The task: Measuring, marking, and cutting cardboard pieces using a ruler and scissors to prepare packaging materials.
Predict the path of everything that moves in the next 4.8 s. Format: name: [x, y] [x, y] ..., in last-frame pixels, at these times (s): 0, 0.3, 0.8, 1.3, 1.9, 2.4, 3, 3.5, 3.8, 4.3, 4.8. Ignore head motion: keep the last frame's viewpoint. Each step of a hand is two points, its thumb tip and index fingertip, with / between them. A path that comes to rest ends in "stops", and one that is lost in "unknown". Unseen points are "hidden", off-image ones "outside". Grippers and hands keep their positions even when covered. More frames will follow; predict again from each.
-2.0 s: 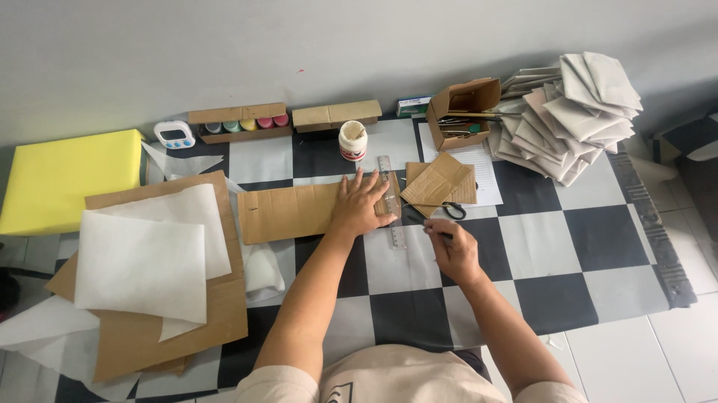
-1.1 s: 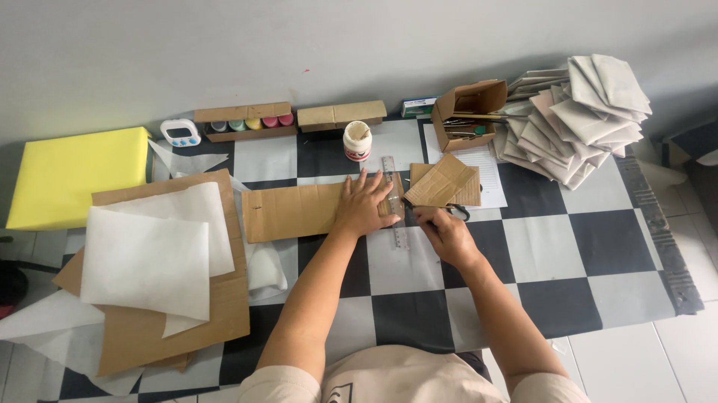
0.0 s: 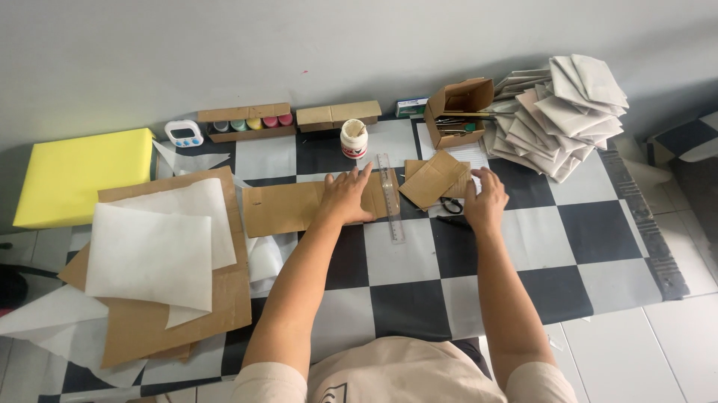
long cardboard strip: [321, 205] [318, 205] [299, 206] [299, 211] [315, 175] [313, 189] [315, 179] [290, 178] [294, 183] stops
black-handled scissors: [449, 204] [449, 203] [461, 196] [474, 184] [458, 176] [417, 175] [419, 182] [397, 215] [399, 215] stops
left hand: [371, 219]/[371, 164] [391, 217]/[382, 173] [353, 209]/[342, 168] [354, 192]/[336, 175] [348, 143]/[358, 137] [365, 165]/[362, 169] [374, 193]/[379, 183] [370, 179]/[366, 168] [375, 185]/[369, 173] [380, 187]/[374, 175] [382, 188]/[374, 178]
right hand: [470, 182]/[473, 172] [465, 189]/[465, 174] [465, 191]/[464, 181] [481, 199]/[482, 186] [439, 185]/[458, 162] [400, 194]/[410, 177] [405, 198]/[415, 180] [386, 235]/[387, 212] [388, 233]/[388, 214] [391, 231]/[393, 214] [390, 230]/[395, 217]

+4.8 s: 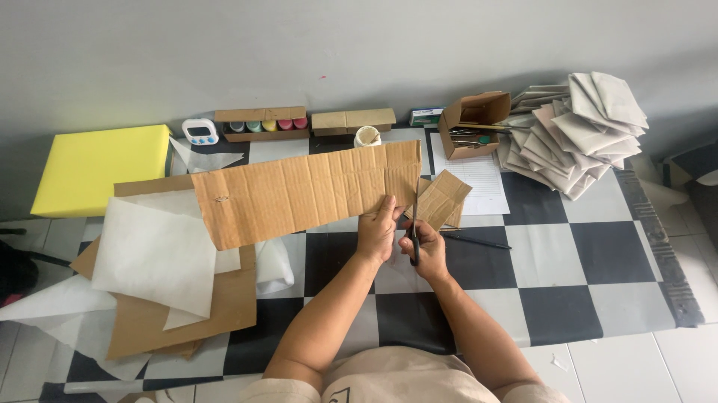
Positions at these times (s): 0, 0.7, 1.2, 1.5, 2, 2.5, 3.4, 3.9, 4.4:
long cardboard strip: [310, 191] [316, 196] [320, 200] [319, 201] [321, 203] [321, 203] [325, 209] [324, 211] [309, 207]
black-handled scissors: [414, 224] [422, 222] [426, 222] [424, 222] [427, 222] [425, 220] [429, 220] [428, 220] [437, 207]
thin cardboard sliver: hidden hidden hidden hidden hidden hidden [435, 187] [433, 188] [414, 202]
left hand: [394, 197]/[386, 186] [397, 205]/[389, 193] [405, 205]/[408, 211] [405, 205]/[408, 205] [402, 213]/[399, 199] [402, 216]/[396, 199] [403, 216]/[404, 207] [404, 218]/[408, 213] [388, 206]/[390, 203]
right hand: [400, 240]/[405, 226] [402, 238]/[410, 225] [404, 235]/[412, 221] [407, 235]/[414, 223] [408, 234]/[413, 224] [406, 233]/[414, 223] [409, 228]/[417, 216] [407, 229]/[415, 217] [414, 221]/[429, 199]

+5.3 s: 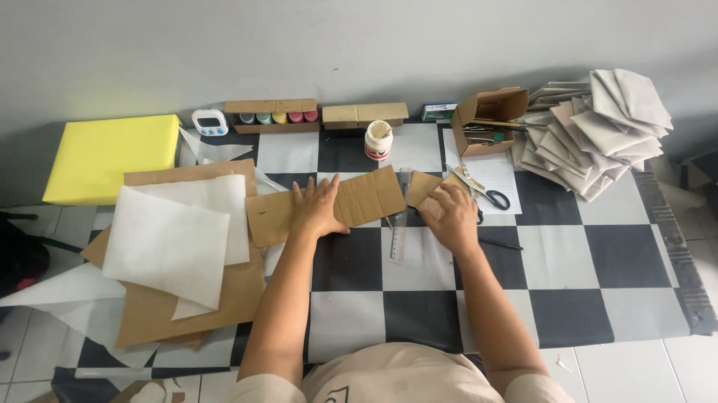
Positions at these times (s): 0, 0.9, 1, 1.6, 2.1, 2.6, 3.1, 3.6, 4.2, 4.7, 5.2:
clear plastic ruler: [401, 215] [417, 214] [422, 210] [421, 203] [382, 213] [372, 216] [369, 216] [363, 215] [364, 214] [355, 216] [349, 217]
left hand: [349, 235]/[338, 174] [349, 227]/[346, 173] [348, 231]/[347, 177] [359, 237]/[353, 188] [369, 213]/[367, 187] [368, 215]/[365, 190] [363, 220]/[364, 189] [363, 220]/[362, 187] [365, 219]/[362, 188] [343, 201]/[340, 174] [341, 199]/[338, 173]
right hand: [422, 212]/[429, 195] [417, 226]/[425, 201] [427, 221]/[433, 203] [421, 222]/[430, 206] [381, 235]/[388, 220] [369, 243]/[373, 224] [376, 235]/[370, 230] [365, 252]/[367, 233] [364, 252]/[368, 233] [356, 253]/[360, 236] [351, 256]/[352, 240]

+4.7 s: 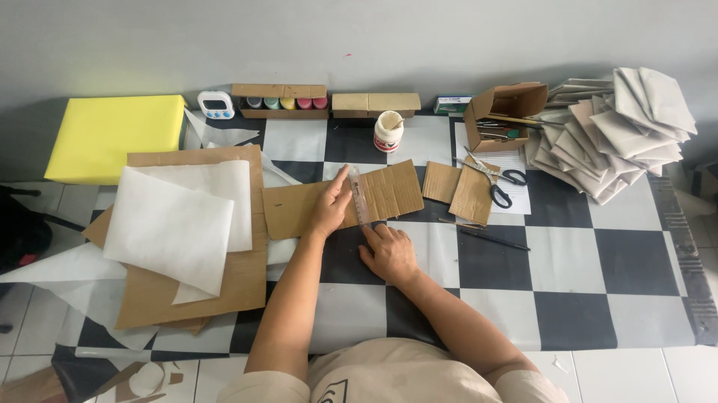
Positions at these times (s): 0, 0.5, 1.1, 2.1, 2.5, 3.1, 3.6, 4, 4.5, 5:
clear plastic ruler: [361, 208] [354, 210] [348, 213] [343, 218] [343, 219] [347, 234] stops
black pen: [495, 240] [495, 240] [495, 240] [495, 240] [495, 240] [488, 234] [415, 209] [368, 182] [373, 231] [454, 188]
left hand: [350, 192]/[348, 165] [348, 190]/[346, 163] [354, 220]/[350, 187] [352, 229]/[346, 189] [351, 228]/[347, 188] [352, 228]/[346, 188] [354, 228]/[346, 189] [354, 228]/[346, 188] [353, 228]/[346, 188] [329, 200]/[334, 175]
right hand: [361, 246]/[365, 229] [355, 249]/[357, 232] [349, 253]/[353, 232] [347, 252]/[351, 236] [348, 252]/[352, 236] [483, 238]/[482, 228] [413, 205]/[416, 200] [367, 185]/[366, 179] [374, 237]/[369, 233] [451, 193]/[448, 187]

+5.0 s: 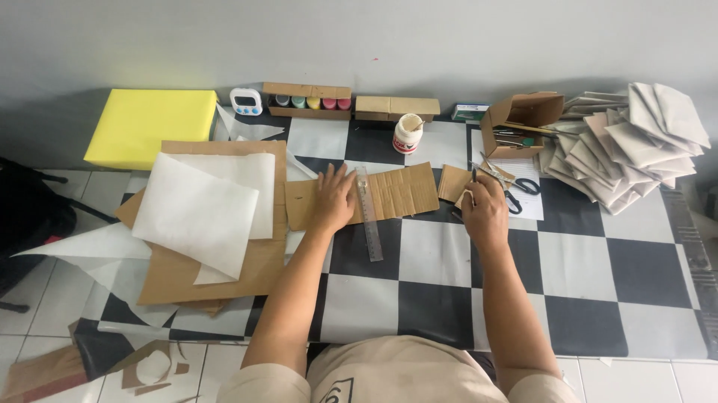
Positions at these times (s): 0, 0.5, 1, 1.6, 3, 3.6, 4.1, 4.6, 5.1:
long cardboard strip: [362, 198] [364, 192] [342, 147] [412, 177] [404, 142] [419, 158] [419, 159] [420, 160] [419, 168]
black pen: [472, 188] [497, 205] stops
black-handled scissors: [507, 184] [509, 182] [512, 188] [509, 185] [443, 222] [435, 214] stops
left hand: [350, 195]/[356, 171] [351, 223]/[363, 162] [330, 178]/[337, 133] [391, 211]/[404, 151] [399, 169]/[398, 163] [410, 182]/[410, 176] [409, 184]/[414, 185] [407, 185]/[412, 186] [420, 190]/[417, 195]
right hand: [469, 193]/[467, 187] [510, 207]/[513, 186] [516, 205]/[522, 189] [478, 188]/[494, 181] [423, 237]/[428, 221] [417, 229]/[417, 214] [417, 228]/[420, 214] stops

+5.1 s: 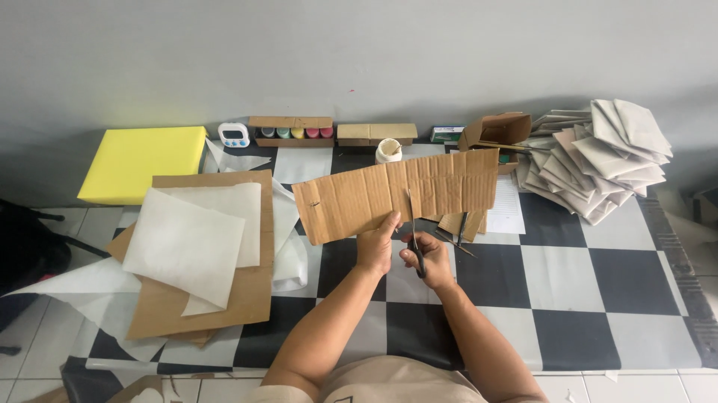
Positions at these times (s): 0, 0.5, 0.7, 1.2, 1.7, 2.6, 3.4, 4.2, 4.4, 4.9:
long cardboard strip: [397, 191] [405, 195] [414, 201] [420, 198] [423, 201] [409, 208] [394, 205] [372, 186] [410, 209] [390, 196]
black-handled scissors: [415, 236] [419, 236] [426, 237] [434, 230] [439, 230] [444, 234] [442, 233] [456, 217] [461, 219] [480, 213]
creased cardboard offcut: hidden hidden hidden hidden hidden [490, 206] [490, 203] [492, 220] stops
left hand: [399, 212]/[396, 218] [408, 216]/[401, 210] [412, 227]/[400, 215] [419, 229]/[406, 215] [425, 233]/[413, 219] [429, 230]/[426, 232] [430, 225]/[427, 233] [374, 233]/[367, 230] [369, 235]/[361, 239] [355, 189]/[356, 193]
right hand: [398, 252]/[403, 241] [404, 251]/[409, 239] [407, 248]/[413, 235] [415, 242]/[421, 231] [418, 239]/[426, 235] [418, 236]/[428, 243] [421, 232]/[430, 244] [445, 229]/[439, 218] [442, 228]/[447, 211] [452, 217]/[465, 208]

